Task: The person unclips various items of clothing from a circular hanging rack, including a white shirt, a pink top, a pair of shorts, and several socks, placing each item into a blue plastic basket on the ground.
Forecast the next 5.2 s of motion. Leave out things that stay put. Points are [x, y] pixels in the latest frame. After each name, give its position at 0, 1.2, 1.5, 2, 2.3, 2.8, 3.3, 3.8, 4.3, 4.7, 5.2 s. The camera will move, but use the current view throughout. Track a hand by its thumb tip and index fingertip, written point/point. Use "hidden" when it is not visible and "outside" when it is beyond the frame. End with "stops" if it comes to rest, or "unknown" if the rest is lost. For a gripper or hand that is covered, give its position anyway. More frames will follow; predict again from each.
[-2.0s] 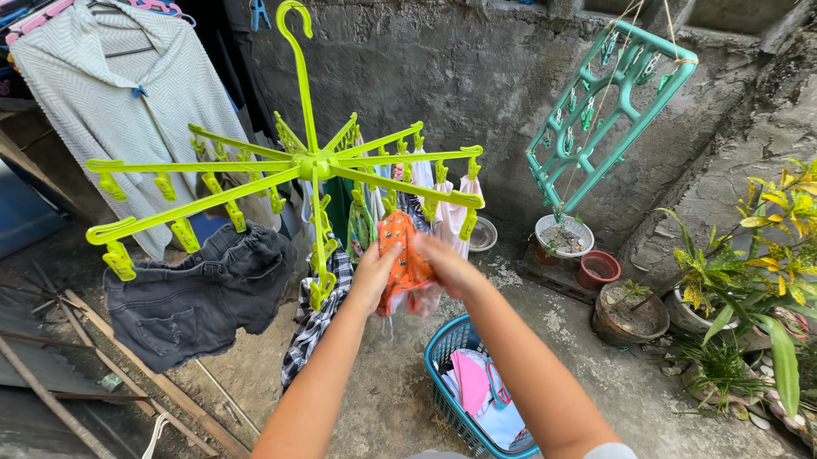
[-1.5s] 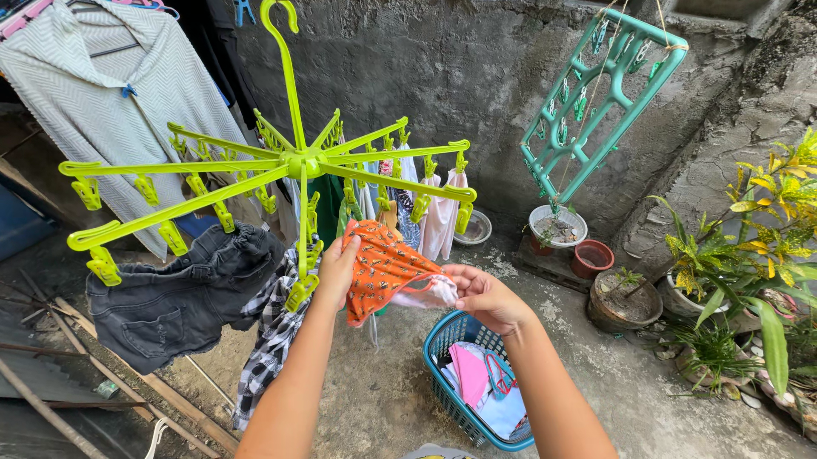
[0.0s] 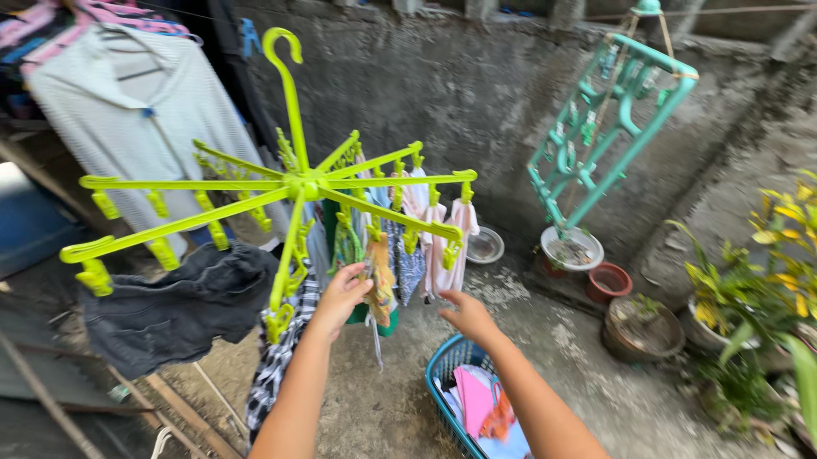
yellow printed underwear: [380, 278] [380, 321] [373, 321] [367, 320] [375, 325] [382, 329] [358, 319] [386, 320] [447, 323] [574, 378] [511, 404]
left hand: [368, 283]/[364, 267] [391, 289]/[384, 288] [387, 285]/[378, 280] [367, 277]/[377, 270] [392, 289]/[396, 272] [395, 299]/[387, 274] [368, 285]/[363, 269] [359, 286]/[353, 281] [385, 290]/[390, 283] [368, 315]/[376, 287] [351, 321]/[363, 282]
right hand: [441, 313]/[443, 293] [376, 231]/[385, 230] [383, 211]/[378, 220] [388, 236]/[379, 242] [405, 304]/[392, 300] [381, 225]/[381, 224] [380, 225]/[374, 230] [453, 290]/[443, 284] [505, 295]/[498, 288] [566, 323]/[555, 327] [507, 325]/[518, 301]

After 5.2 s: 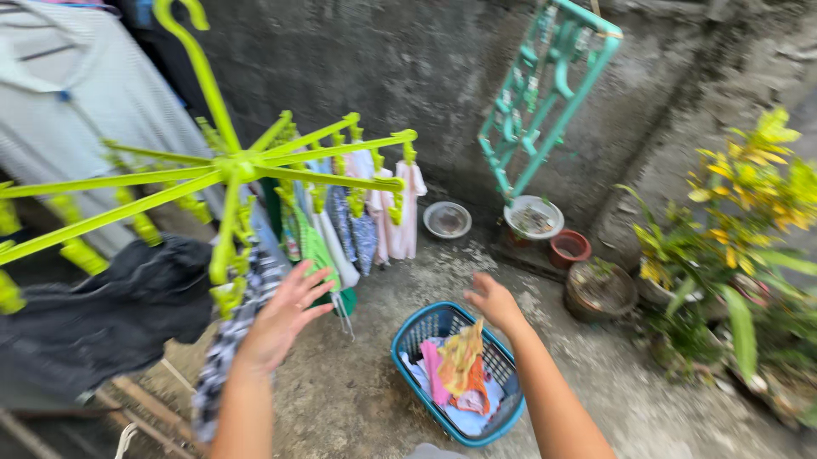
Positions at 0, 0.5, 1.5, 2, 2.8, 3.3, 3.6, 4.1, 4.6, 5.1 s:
lime green peg hanger rack: [237, 168] [249, 168] [225, 165] [247, 164] [245, 168] [246, 162] [250, 162] [259, 159] [241, 163] [238, 159]
light green underwear: [314, 250] [314, 250] [284, 255] [264, 284] [275, 282] [280, 283] [284, 283] [276, 266] [379, 245] [491, 323]
left hand: [295, 300]/[310, 262] [304, 274]/[290, 246] [278, 233]/[262, 234] [255, 232]/[246, 234] [249, 244]/[237, 246] [259, 246]/[247, 247] [263, 239]/[255, 238] [249, 210]/[243, 208] [252, 232]/[249, 221] [256, 241]/[253, 230]
right hand: [465, 295]/[475, 272] [383, 211]/[371, 198] [178, 325]/[161, 285] [100, 310]/[87, 272] [266, 208]/[257, 219] [263, 207]/[248, 210] [264, 202]/[248, 213] [272, 249]/[272, 240] [398, 189]/[380, 195] [483, 299]/[491, 292]

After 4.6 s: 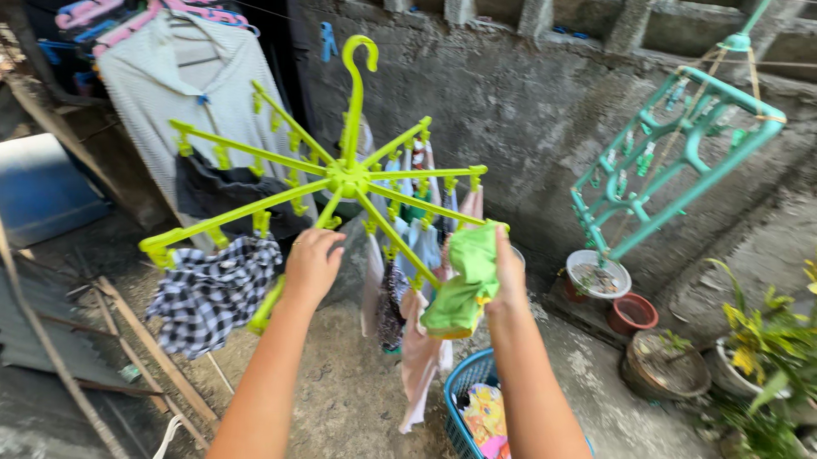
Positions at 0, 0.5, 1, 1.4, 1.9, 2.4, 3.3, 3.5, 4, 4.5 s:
light green underwear: [465, 283] [559, 382] [528, 419] [503, 449] stops
pale pink shirt: [421, 357] [421, 357] [408, 357] [449, 382] [494, 386] [530, 395] [528, 422] [544, 449] [535, 432] [544, 448]
left hand: [343, 249]/[341, 237] [342, 258]/[340, 246] [347, 253]/[345, 242] [347, 246]/[346, 236] [378, 251]/[383, 244] [440, 328]/[449, 336] [454, 342]/[426, 321] [459, 353]/[438, 327] [459, 359]/[427, 329] [460, 368]/[444, 338]
right hand: [495, 229]/[474, 232] [557, 357]/[564, 350] [401, 377]/[412, 333] [474, 316]/[461, 306] [488, 316]/[466, 315] [486, 333]/[476, 319] [500, 264]/[477, 265] [458, 279]/[453, 268] [432, 258]/[428, 259] [448, 249]/[438, 247]

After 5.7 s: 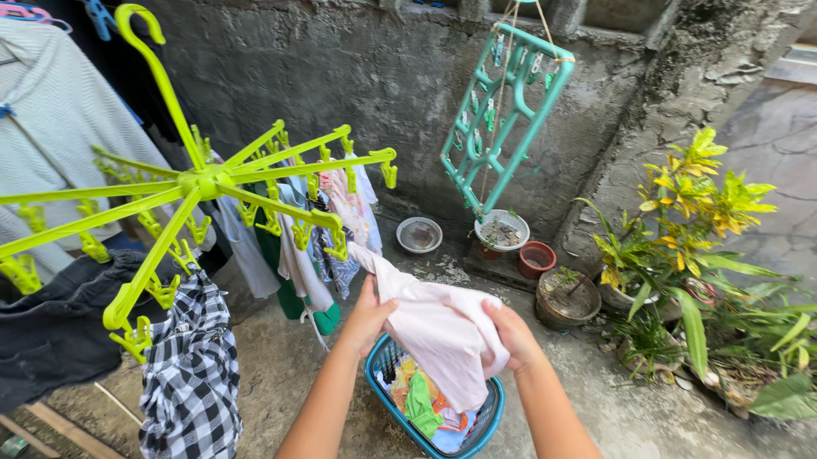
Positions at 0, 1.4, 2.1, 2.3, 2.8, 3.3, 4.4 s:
pale pink shirt: [440, 329] [449, 343] [450, 356] [449, 355] [450, 346] [452, 335] [474, 349]
left hand: [398, 303]/[379, 270] [443, 314]/[448, 311] [448, 320]/[455, 328] [448, 318]/[456, 326] [420, 309]/[426, 309] [365, 306]/[380, 304] [439, 321]/[444, 320]
right hand: [482, 303]/[466, 303] [494, 314]/[493, 294] [455, 332]/[462, 322] [451, 333]/[458, 320] [487, 313]/[480, 316] [549, 308]/[531, 305] [525, 296]/[518, 299]

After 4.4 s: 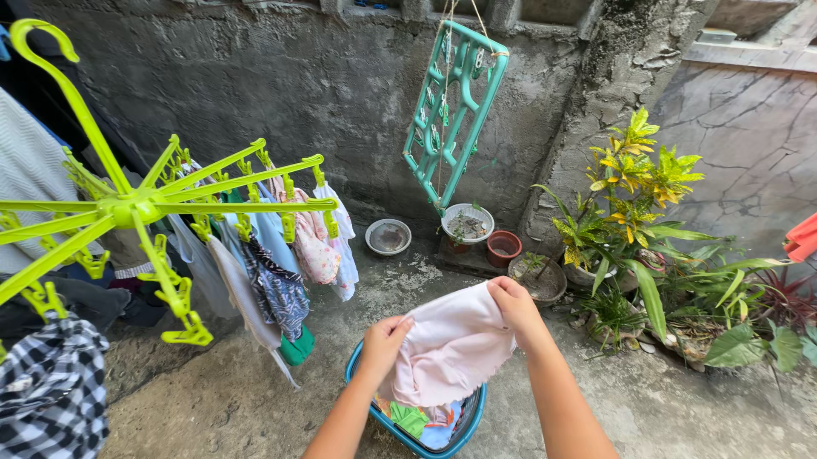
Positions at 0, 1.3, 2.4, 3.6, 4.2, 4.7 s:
pale pink shirt: [447, 344] [435, 346] [461, 358] [446, 339] [455, 351] [432, 354]
left hand: [410, 321]/[415, 319] [426, 344]/[415, 346] [438, 341]/[442, 338] [410, 337]/[414, 330] [433, 332]/[435, 335] [415, 315]/[395, 287]
right hand: [490, 286]/[483, 289] [447, 308]/[443, 315] [468, 289]/[460, 292] [489, 298]/[482, 295] [460, 305]/[453, 297] [462, 314]/[455, 295]

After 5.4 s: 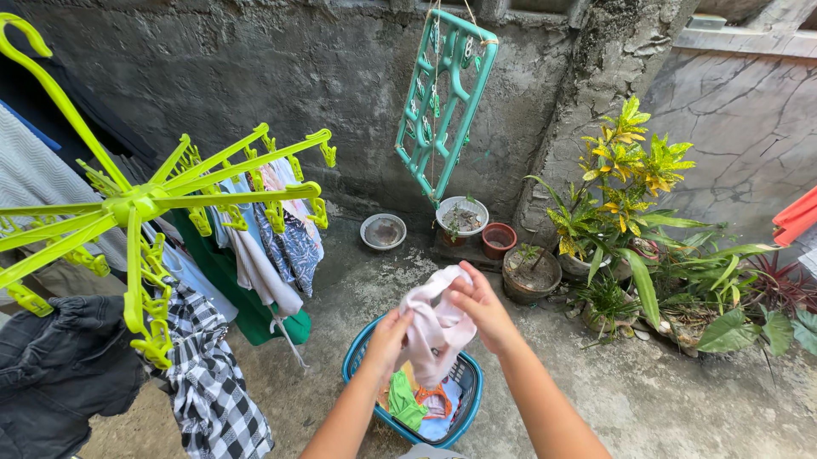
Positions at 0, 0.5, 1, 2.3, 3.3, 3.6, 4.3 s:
pale pink shirt: [435, 325] [407, 354] [434, 337] [408, 352] [407, 357] [424, 313] [439, 310]
left hand: [410, 315]/[419, 313] [389, 289]/[396, 287] [426, 320]/[424, 315] [382, 309]/[377, 302] [405, 289]/[411, 279] [394, 295]/[383, 281] [367, 259]/[368, 256]
right hand: [453, 294]/[459, 263] [429, 335]/[427, 333] [434, 323]/[426, 298] [433, 304]/[425, 295] [448, 328]/[455, 328] [491, 292]/[499, 287] [497, 264]/[509, 268]

